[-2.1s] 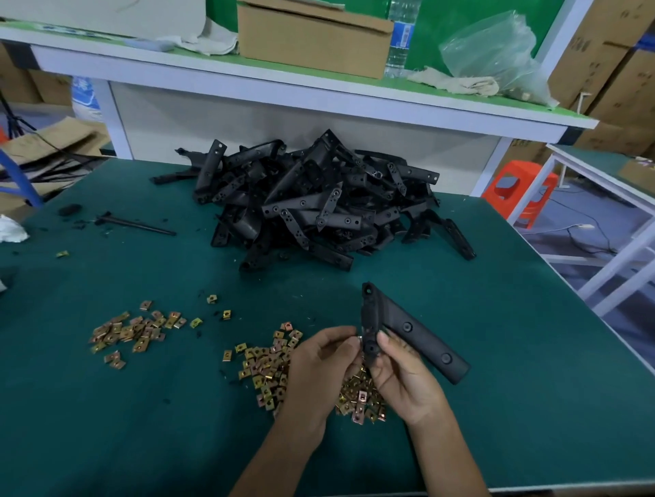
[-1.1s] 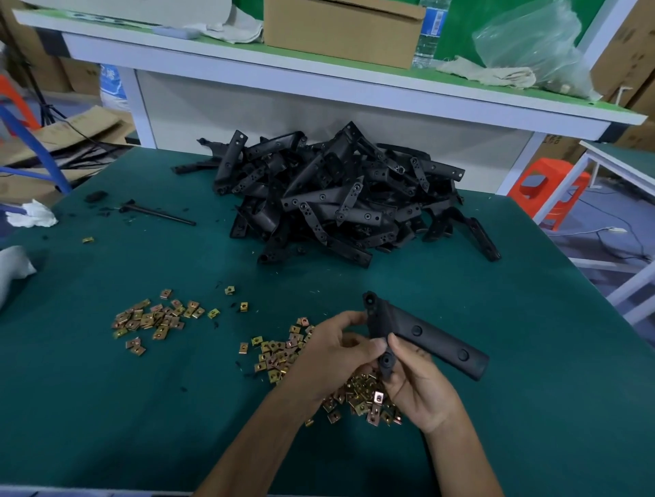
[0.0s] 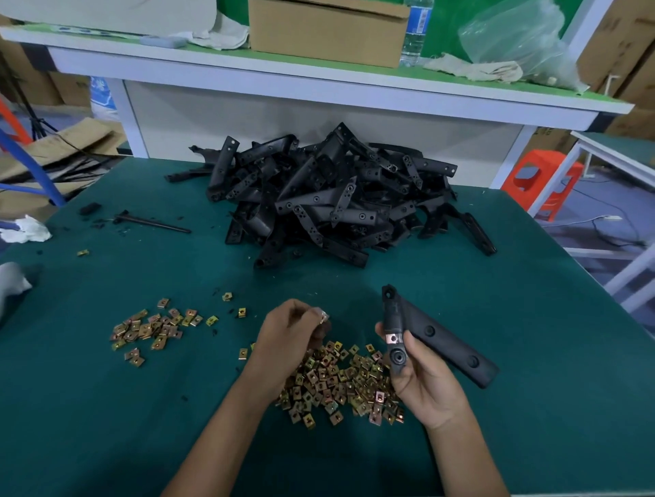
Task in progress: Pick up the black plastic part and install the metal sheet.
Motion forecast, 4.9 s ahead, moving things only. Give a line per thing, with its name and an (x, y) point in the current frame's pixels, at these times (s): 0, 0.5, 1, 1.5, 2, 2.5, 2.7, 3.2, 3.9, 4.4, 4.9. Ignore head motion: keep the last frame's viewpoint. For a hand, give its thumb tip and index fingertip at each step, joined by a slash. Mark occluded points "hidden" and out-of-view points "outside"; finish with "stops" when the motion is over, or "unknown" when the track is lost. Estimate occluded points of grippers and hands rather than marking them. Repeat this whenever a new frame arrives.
black plastic angled part: (429, 331) (429, 331) (430, 332) (429, 332) (426, 332) (426, 333) (424, 334) (423, 335) (420, 334) (413, 338) (432, 345)
small brass metal clip: (394, 338) (395, 338) (394, 338) (394, 337) (389, 340) (391, 345) (388, 345) (386, 346) (381, 347) (371, 355) (380, 355)
small brass metal clip: (322, 317) (321, 329) (323, 328) (325, 327) (348, 321) (373, 314) (373, 313) (370, 314) (368, 313) (372, 316) (377, 320)
left hand: (317, 309)/(320, 318) (319, 320)/(320, 315) (320, 322)/(321, 320) (320, 320)/(323, 311) (325, 320)/(327, 307) (370, 319)/(366, 306) (373, 316)/(366, 304) (364, 317)/(365, 306) (364, 316)/(363, 304) (368, 322)/(365, 298) (377, 325)/(381, 319)
right hand: (402, 346)/(379, 324) (402, 347)/(380, 324) (404, 348)/(381, 323) (404, 348)/(381, 324) (397, 348)/(374, 326) (395, 342)/(370, 326) (392, 337)/(372, 324) (391, 341)/(366, 326) (388, 340)/(361, 328) (377, 340)/(353, 334) (390, 343)/(367, 327)

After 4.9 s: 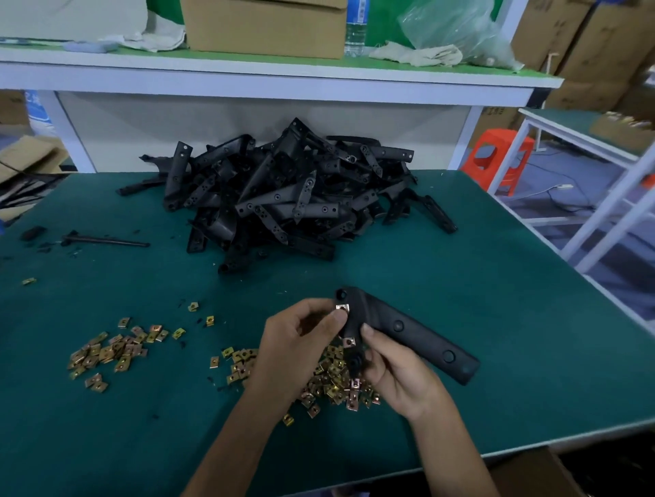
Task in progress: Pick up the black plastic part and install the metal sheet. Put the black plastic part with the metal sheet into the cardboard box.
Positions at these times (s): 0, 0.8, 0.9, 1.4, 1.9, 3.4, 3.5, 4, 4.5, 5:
black plastic angled part: (397, 326) outside outside hidden hidden hidden hidden hidden hidden hidden
black plastic angled part: (305, 210) (305, 210) (305, 210) (305, 210) (305, 210) (343, 174) (379, 176) (463, 325) (450, 322) (422, 314)
small brass metal clip: (349, 342) outside outside hidden hidden hidden hidden hidden hidden hidden
small brass metal clip: (342, 308) outside outside hidden hidden hidden hidden hidden hidden hidden
left hand: (342, 313)/(346, 307) (497, 424)/(496, 412) (485, 427)/(495, 421) (305, 357)/(311, 350) unknown
right hand: (356, 329)/(336, 317) (593, 473)/(545, 461) outside (556, 392)/(545, 378) unknown

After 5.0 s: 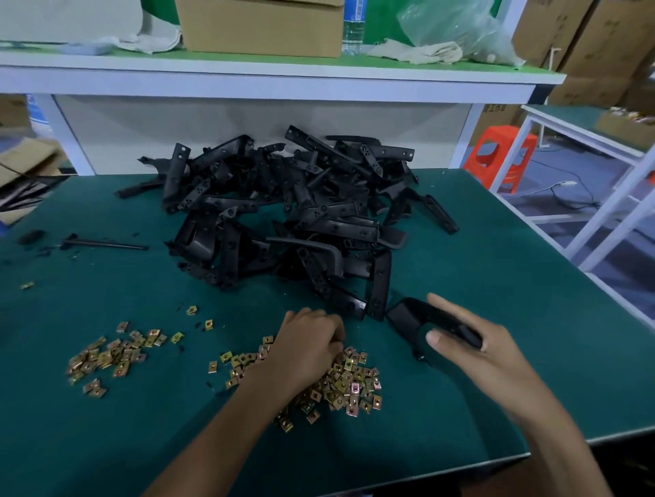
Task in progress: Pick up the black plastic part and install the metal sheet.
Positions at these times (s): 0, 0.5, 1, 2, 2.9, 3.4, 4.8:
black plastic angled part: (422, 316) (444, 319) (395, 329) (390, 334) (400, 333) (405, 334) (392, 341)
small brass metal clip: hidden hidden (336, 349) (328, 349) (351, 352) (365, 350) (344, 368)
left hand: (344, 335)/(344, 332) (330, 334)/(332, 350) (326, 335)/(338, 365) (320, 336)/(337, 367) (334, 332)/(339, 372) (305, 317)/(302, 313) (333, 334)/(332, 322)
right hand: (427, 338)/(424, 298) (435, 318)/(433, 301) (361, 331)/(367, 305) (349, 337)/(350, 307) (359, 337)/(362, 311) (371, 338)/(368, 313) (349, 349)/(353, 315)

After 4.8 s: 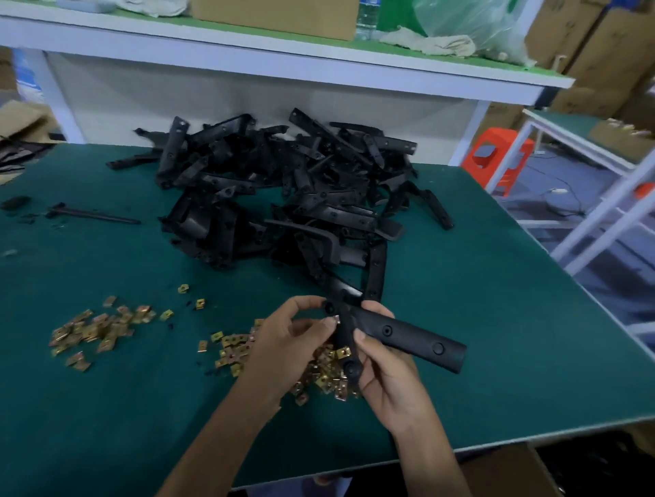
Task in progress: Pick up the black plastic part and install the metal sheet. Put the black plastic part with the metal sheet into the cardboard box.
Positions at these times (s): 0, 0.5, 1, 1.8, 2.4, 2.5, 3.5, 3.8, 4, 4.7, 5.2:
black plastic angled part: (388, 331) outside hidden hidden hidden hidden hidden hidden hidden hidden hidden
black plastic angled part: (376, 266) (376, 266) (376, 266) (451, 241) (426, 405) (417, 386) (390, 321) (387, 322) (386, 324) (379, 324) (369, 324)
small brass metal clip: hidden hidden hidden hidden hidden hidden (286, 316) (296, 322) (303, 321) (329, 329) (316, 333)
right hand: (350, 334)/(354, 301) outside (596, 432)/(610, 415) (451, 281)/(463, 262) (394, 420)/(391, 368) (398, 367)/(388, 352) (366, 327)/(349, 304) (357, 336)/(342, 318) (356, 336)/(344, 319) (346, 336)/(338, 312) (337, 340)/(332, 316)

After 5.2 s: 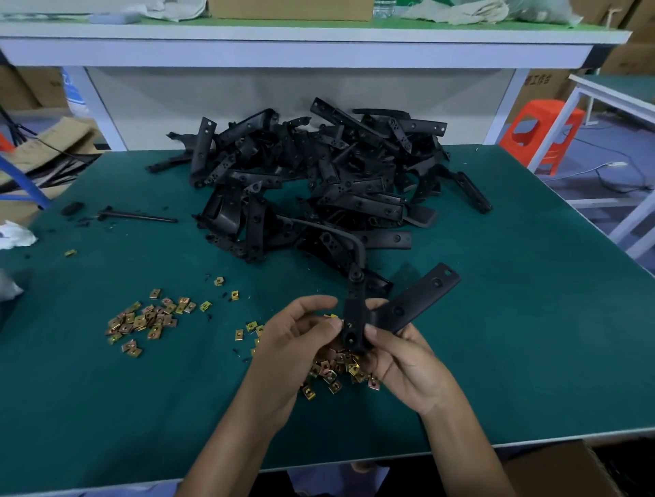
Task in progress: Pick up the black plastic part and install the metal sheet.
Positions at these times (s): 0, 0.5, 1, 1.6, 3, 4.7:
small brass metal clip: (339, 323) (334, 336) (334, 320) (341, 311) (354, 331) hidden
left hand: (337, 322)/(340, 305) (334, 336)/(334, 306) (349, 325)/(347, 308) (349, 317)/(341, 305) (343, 296)/(347, 297) (399, 356)/(403, 336)
right hand: (361, 330)/(355, 305) (348, 340)/(348, 318) (351, 322)/(358, 301) (363, 318)/(365, 300) (365, 318)/(355, 301) outside

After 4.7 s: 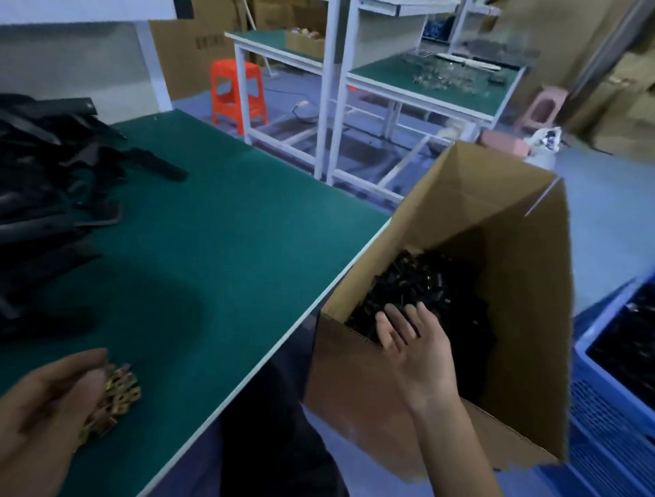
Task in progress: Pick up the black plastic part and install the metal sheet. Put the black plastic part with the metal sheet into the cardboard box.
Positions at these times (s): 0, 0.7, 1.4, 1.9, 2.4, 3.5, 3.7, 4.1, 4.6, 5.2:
black plastic angled part: outside outside (84, 272) (112, 302) (105, 328) (91, 340) (82, 346) (69, 356) (72, 355) (84, 341)
small brass metal clip: hidden hidden hidden hidden hidden outside outside outside outside (22, 376)
left hand: (114, 381)/(116, 355) outside outside (2, 399)/(5, 393) (5, 394)/outside outside outside outside (6, 410)/outside outside
right hand: (417, 305)/(402, 303) outside (60, 273)/(47, 280) (72, 330)/(66, 322) (64, 361)/(68, 346) (31, 387)/(46, 359) (22, 399)/(35, 365) (10, 412)/(26, 375) (18, 402)/(29, 373) (33, 385)/(52, 351)

